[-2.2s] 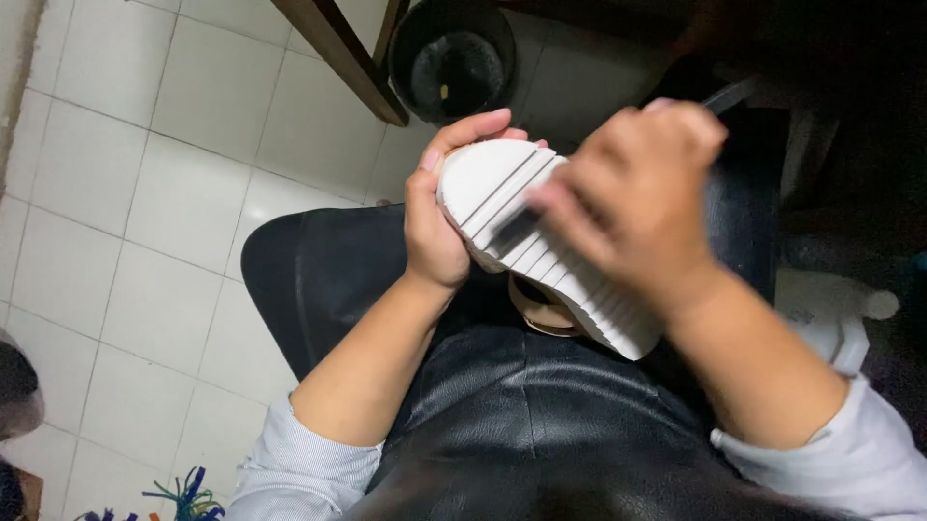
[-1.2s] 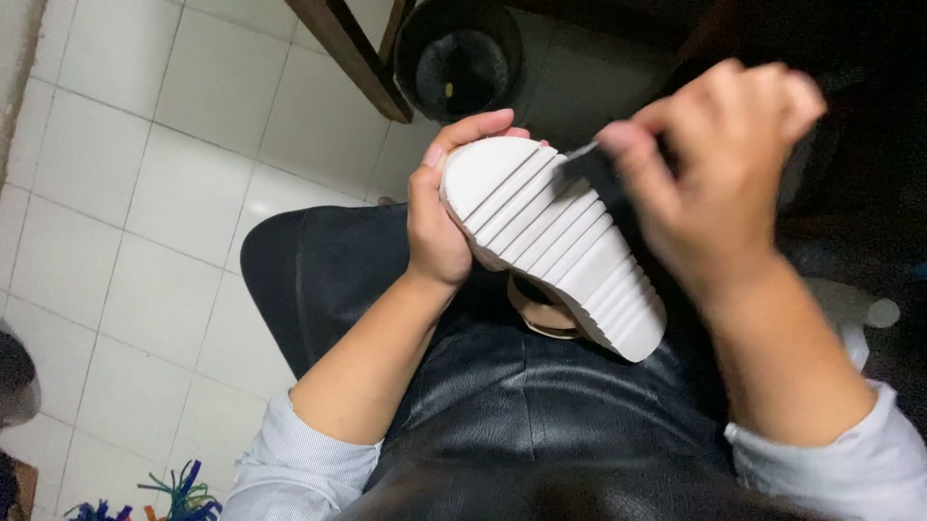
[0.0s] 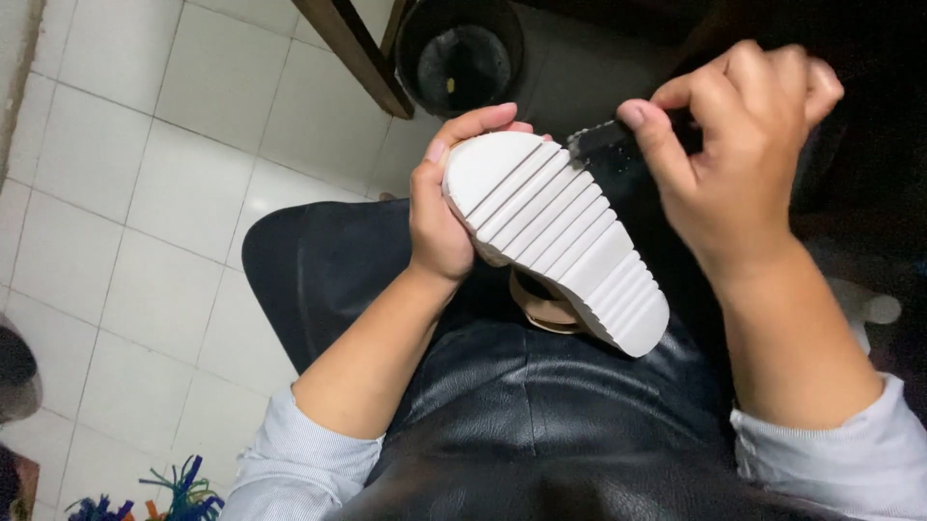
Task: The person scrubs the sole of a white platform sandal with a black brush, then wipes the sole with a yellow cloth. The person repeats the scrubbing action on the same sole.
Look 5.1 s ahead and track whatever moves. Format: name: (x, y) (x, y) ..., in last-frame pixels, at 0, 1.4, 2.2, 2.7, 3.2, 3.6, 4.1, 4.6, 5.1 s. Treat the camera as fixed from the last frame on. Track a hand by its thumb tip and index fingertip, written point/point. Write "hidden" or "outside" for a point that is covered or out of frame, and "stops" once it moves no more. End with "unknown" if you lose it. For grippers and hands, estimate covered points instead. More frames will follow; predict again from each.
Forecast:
black brush: (600, 140) (502, 243) (498, 248) (533, 213) (603, 138) (605, 136) (594, 152) (509, 238) (535, 215)
right hand: (625, 102)/(662, 114) (514, 214)/(552, 203) (516, 217)/(556, 197) (546, 175)/(573, 163) (629, 103)/(655, 111) (631, 101)/(660, 108) (625, 107)/(650, 117) (524, 206)/(561, 190) (547, 173)/(572, 159)

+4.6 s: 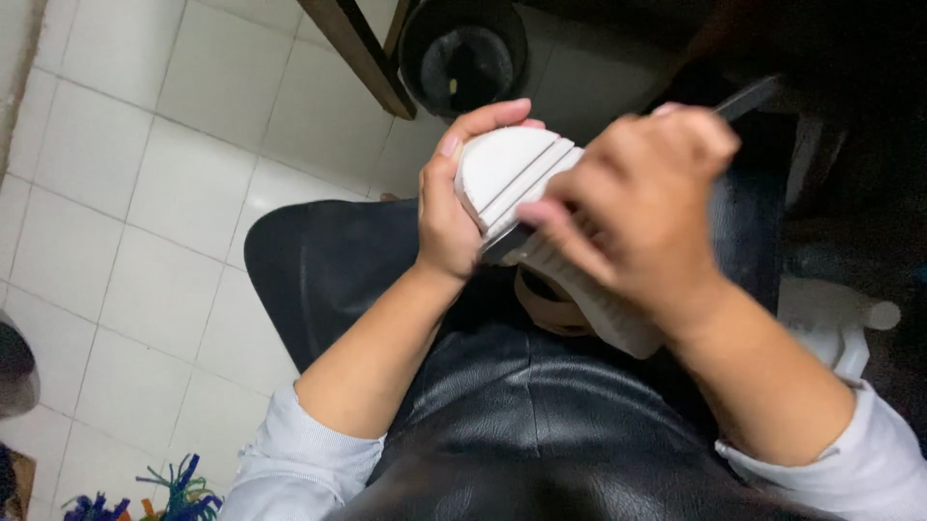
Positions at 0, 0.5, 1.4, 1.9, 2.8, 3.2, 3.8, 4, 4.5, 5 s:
white platform sandal: (547, 239) (558, 244) (561, 238) (571, 232) (568, 237) (560, 241) (558, 241) (549, 243) (550, 250) (557, 241)
black brush: (507, 242) (533, 219) (546, 206) (550, 195) (593, 173) (572, 182) (567, 173) (523, 209) (498, 224) (580, 151)
left hand: (455, 146)/(519, 109) (450, 153)/(515, 116) (459, 125)/(515, 93) (473, 112)/(519, 79) (462, 126)/(526, 93) (454, 139)/(522, 100) (452, 149)/(519, 104) (454, 142)/(520, 102) (453, 146)/(521, 110) (452, 147)/(520, 110)
right hand: (522, 210)/(559, 194) (546, 177)/(570, 163) (554, 157)/(594, 157) (577, 149)/(624, 166) (615, 128)/(641, 142) (597, 143)/(618, 150) (583, 133)/(617, 132) (544, 170)/(579, 156) (514, 188)/(543, 166) (599, 109)/(623, 119)

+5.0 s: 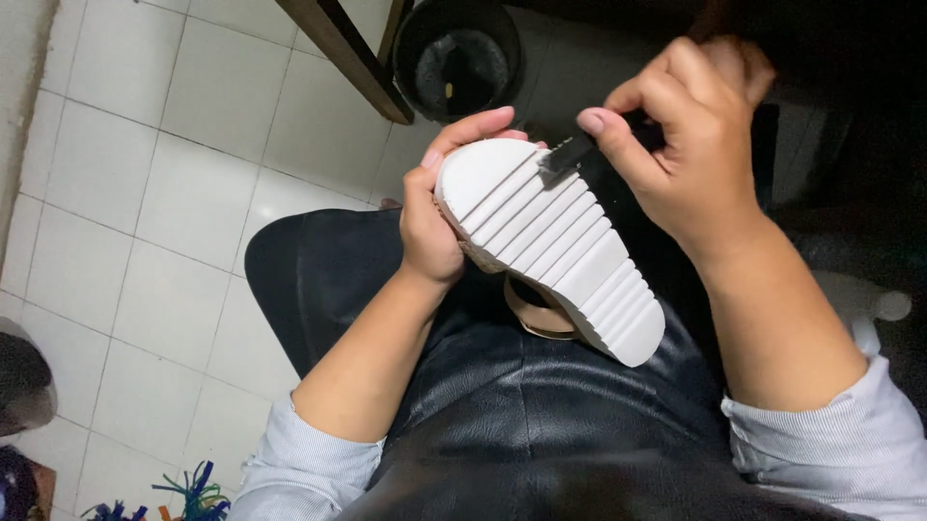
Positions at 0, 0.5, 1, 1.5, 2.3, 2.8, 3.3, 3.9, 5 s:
black brush: (568, 155) (497, 218) (487, 227) (568, 156) (582, 150) (537, 220) (495, 256) (541, 217) (571, 189)
right hand: (584, 112)/(609, 121) (508, 181)/(533, 168) (497, 187)/(528, 169) (584, 112)/(610, 121) (600, 111)/(634, 121) (547, 182)/(574, 173) (504, 220)/(541, 205) (557, 174)/(573, 173) (576, 146)/(606, 148)

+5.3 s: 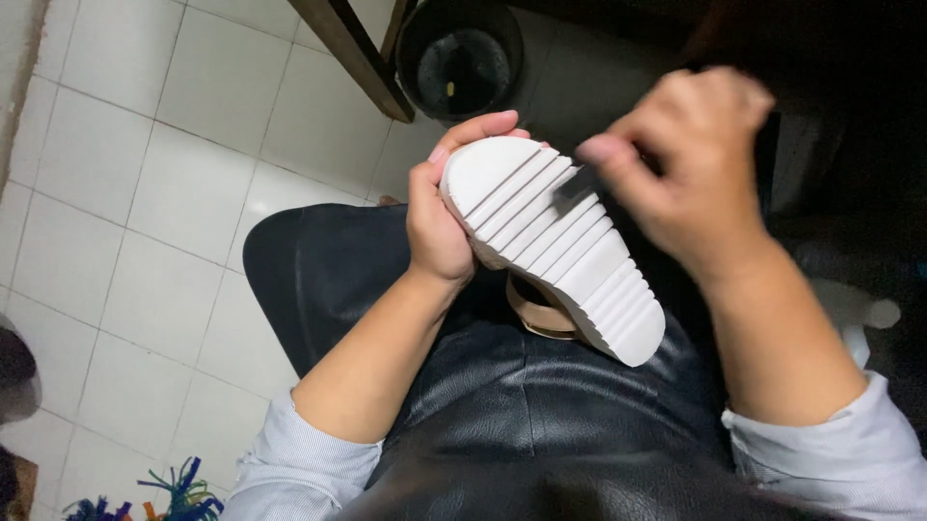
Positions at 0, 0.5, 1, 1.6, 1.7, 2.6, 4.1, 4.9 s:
black brush: (577, 187) (557, 198) (496, 254) (582, 174) (520, 226) (548, 205) (557, 205) (577, 177)
left hand: (443, 155)/(511, 121) (442, 148)/(510, 115) stops
right hand: (583, 146)/(610, 149) (570, 153)/(596, 158) (497, 217)/(545, 214) (591, 130)/(623, 135) (527, 183)/(557, 178) (561, 157)/(583, 156) (568, 157)/(587, 156) (584, 126)/(614, 132)

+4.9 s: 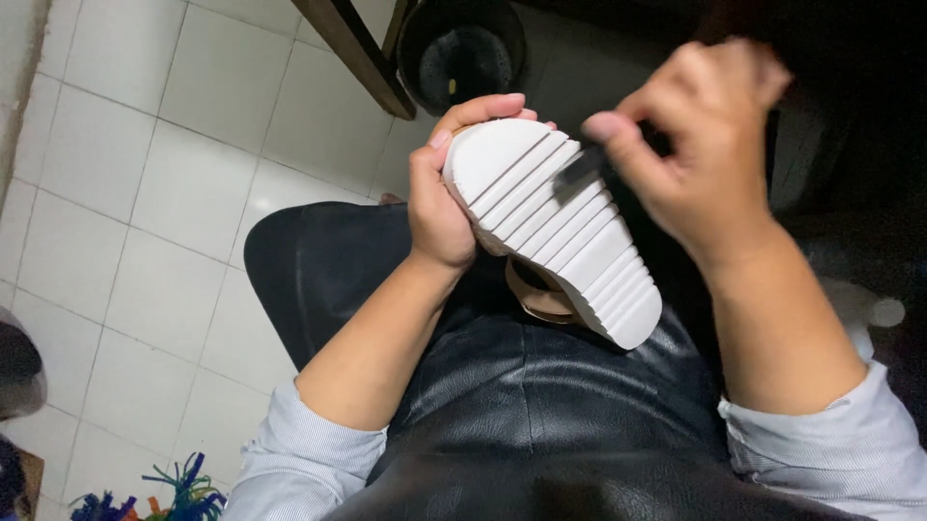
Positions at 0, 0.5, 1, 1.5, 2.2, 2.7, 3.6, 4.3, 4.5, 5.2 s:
black brush: (579, 174) (527, 214) (512, 229) (588, 170) (576, 183) (567, 189) (500, 248) (502, 246) (584, 171) (544, 202)
right hand: (587, 122)/(617, 128) (532, 160)/(566, 153) (515, 184)/(558, 164) (599, 119)/(637, 132) (586, 143)/(620, 142) (579, 140)/(609, 149) (505, 211)/(550, 190) (520, 212)/(556, 196) (591, 132)/(627, 140) (554, 158)/(588, 162)

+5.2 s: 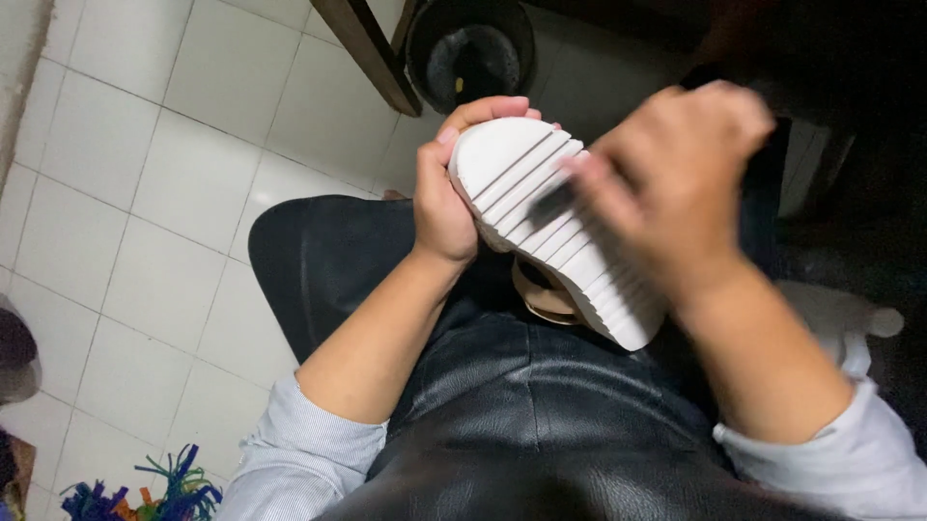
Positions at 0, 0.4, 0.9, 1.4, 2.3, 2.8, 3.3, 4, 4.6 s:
black brush: (552, 204) (578, 187) (617, 143) (508, 242) (536, 221) (607, 144) (558, 196) (618, 134) (510, 242)
right hand: (564, 161)/(597, 165) (592, 141)/(625, 146) (640, 106)/(684, 127) (519, 210)/(580, 195) (547, 181)/(587, 172) (623, 107)/(671, 121) (577, 152)/(610, 161) (633, 94)/(686, 114) (516, 208)/(569, 191)

